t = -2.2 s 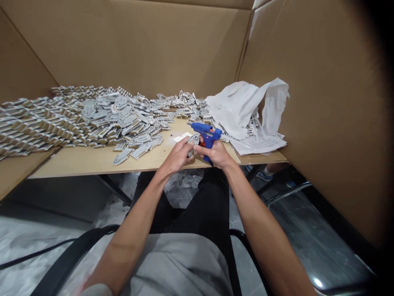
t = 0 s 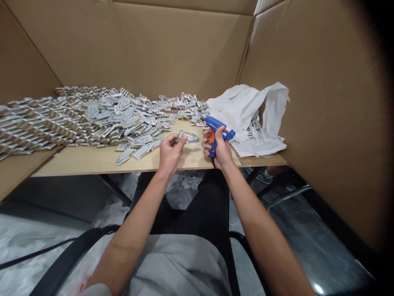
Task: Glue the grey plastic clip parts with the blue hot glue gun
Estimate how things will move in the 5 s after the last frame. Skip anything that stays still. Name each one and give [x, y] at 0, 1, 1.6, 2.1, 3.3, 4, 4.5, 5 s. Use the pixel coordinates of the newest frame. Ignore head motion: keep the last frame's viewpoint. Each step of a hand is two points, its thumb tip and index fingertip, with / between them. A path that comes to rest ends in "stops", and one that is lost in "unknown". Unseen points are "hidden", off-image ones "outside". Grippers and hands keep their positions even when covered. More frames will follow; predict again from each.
blue hot glue gun: [217, 130] [204, 139] [221, 130] [264, 143] [265, 144] [211, 139] [208, 140] [207, 140]
grey plastic clip: [189, 137] [183, 142] [181, 142] [183, 142] [183, 144] stops
left hand: [189, 136]/[183, 141] [183, 138]/[180, 142] [181, 140]/[180, 138] [182, 140]/[181, 138] [184, 140]/[183, 138] stops
right hand: [221, 124]/[206, 137] [203, 133]/[200, 151] [223, 118]/[214, 140] [251, 137]/[258, 151] [252, 143]/[263, 158] [211, 131]/[206, 151] [207, 133]/[205, 153] [206, 135]/[207, 154]

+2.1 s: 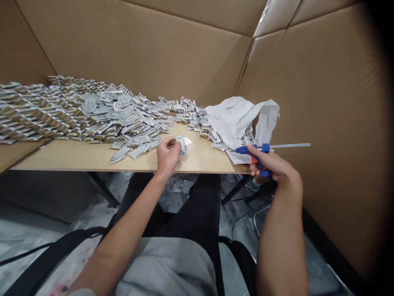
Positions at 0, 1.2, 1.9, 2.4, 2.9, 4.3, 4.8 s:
blue hot glue gun: [256, 153] [258, 154] [209, 145] [206, 146] [206, 146] [205, 146] [215, 141]
grey plastic clip: [181, 146] [182, 147] [184, 148] [185, 148] [184, 148] [183, 148] [165, 137]
left hand: [181, 143]/[179, 141] [182, 144]/[182, 141] [184, 145]/[184, 142] [185, 145]/[185, 143] [184, 145]/[184, 142] [186, 145]/[184, 142] [165, 131]/[159, 131]
right hand: [245, 146]/[251, 160] [246, 152]/[255, 167] [210, 138]/[203, 156] [207, 139]/[202, 158] [206, 141]/[204, 159] [205, 141]/[201, 156] [221, 133]/[208, 150]

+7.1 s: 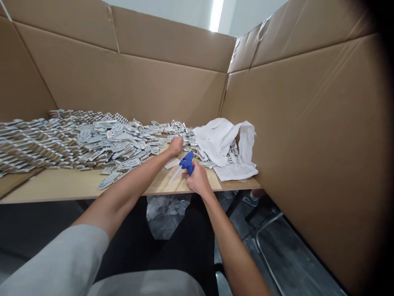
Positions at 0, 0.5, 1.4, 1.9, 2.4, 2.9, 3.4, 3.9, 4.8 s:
blue hot glue gun: [188, 162] [201, 155] [199, 157] [199, 159] [194, 161] [196, 159] [198, 159] [204, 158] [196, 159]
grey plastic clip: hidden [186, 163] [177, 159] [171, 160] [170, 161] [171, 163] [165, 161] [183, 166] [183, 167]
left hand: [181, 147]/[183, 147] [186, 161]/[186, 162] [184, 167]/[181, 168] [180, 165]/[176, 164] [182, 165]/[175, 164] [186, 170]/[177, 171] [181, 166]/[174, 169] [188, 170]/[183, 170] [190, 169]/[186, 174]
right hand: [184, 173]/[187, 169] [188, 165]/[194, 162] [188, 166]/[194, 163] [188, 168]/[192, 165] [183, 172]/[189, 168] [183, 171]/[190, 169] [184, 168]/[187, 170] [189, 163]/[194, 166] [187, 167]/[190, 165]

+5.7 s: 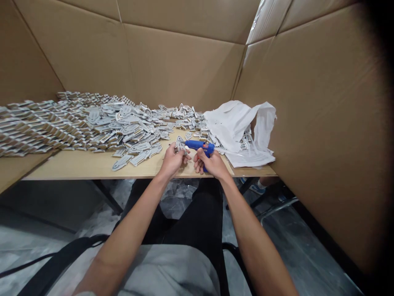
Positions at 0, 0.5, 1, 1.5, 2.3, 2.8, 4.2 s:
left hand: [188, 150]/[184, 148] [188, 151]/[185, 148] [186, 147]/[185, 152] [183, 148]/[177, 146] stops
right hand: [197, 149]/[195, 161] [196, 147]/[196, 161] [189, 150]/[194, 161] [197, 142]/[197, 153] [199, 147]/[197, 161] [199, 147]/[197, 161] [192, 150]/[196, 163]

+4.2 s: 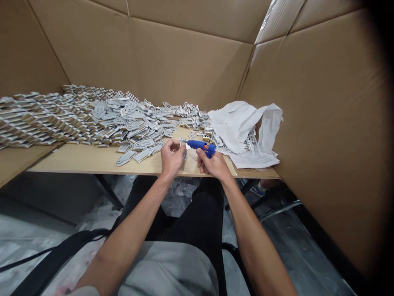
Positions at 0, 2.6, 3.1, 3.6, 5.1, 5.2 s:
blue hot glue gun: [202, 147] [221, 144] [213, 150] [213, 148] [219, 141] [217, 141]
grey plastic clip: hidden hidden hidden [191, 128] [194, 147] [194, 147]
left hand: [186, 145]/[182, 147] [177, 131]/[176, 130] [196, 138]/[190, 135] [192, 134]/[191, 128] [200, 152]/[194, 139] [201, 153]/[196, 141]
right hand: [197, 149]/[199, 162] [214, 148]/[213, 148] [213, 162]/[210, 155] [213, 159]/[211, 154] [208, 143]/[211, 146] [206, 143]/[209, 146]

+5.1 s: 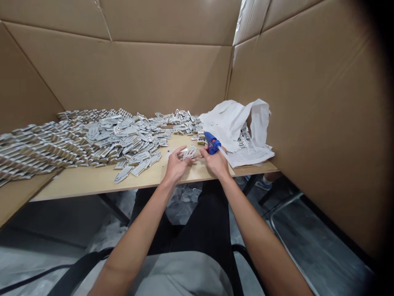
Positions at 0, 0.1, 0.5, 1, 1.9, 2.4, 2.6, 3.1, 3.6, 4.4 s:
blue hot glue gun: [212, 143] [210, 144] [208, 143] [207, 143] [201, 151] [201, 152] [201, 151] [200, 150] [199, 150] [195, 152]
grey plastic clip: [189, 153] [188, 153] [188, 153] [187, 153] [180, 150] stops
left hand: [195, 157]/[188, 145] [196, 158]/[190, 146] [197, 158]/[192, 148] [195, 153]/[186, 151] [192, 151]/[186, 151] [193, 151]/[187, 151] [193, 151]/[187, 151] [191, 152]/[186, 151] [190, 152]/[186, 150] [188, 152]/[180, 150]
right hand: [201, 147]/[205, 149] [200, 148]/[203, 149] [197, 149]/[201, 152] [195, 150]/[201, 150] [198, 149]/[197, 162] [199, 149]/[197, 162] [198, 149]/[197, 162] [195, 151]/[199, 165] [193, 152]/[196, 163] [187, 157]/[196, 161]

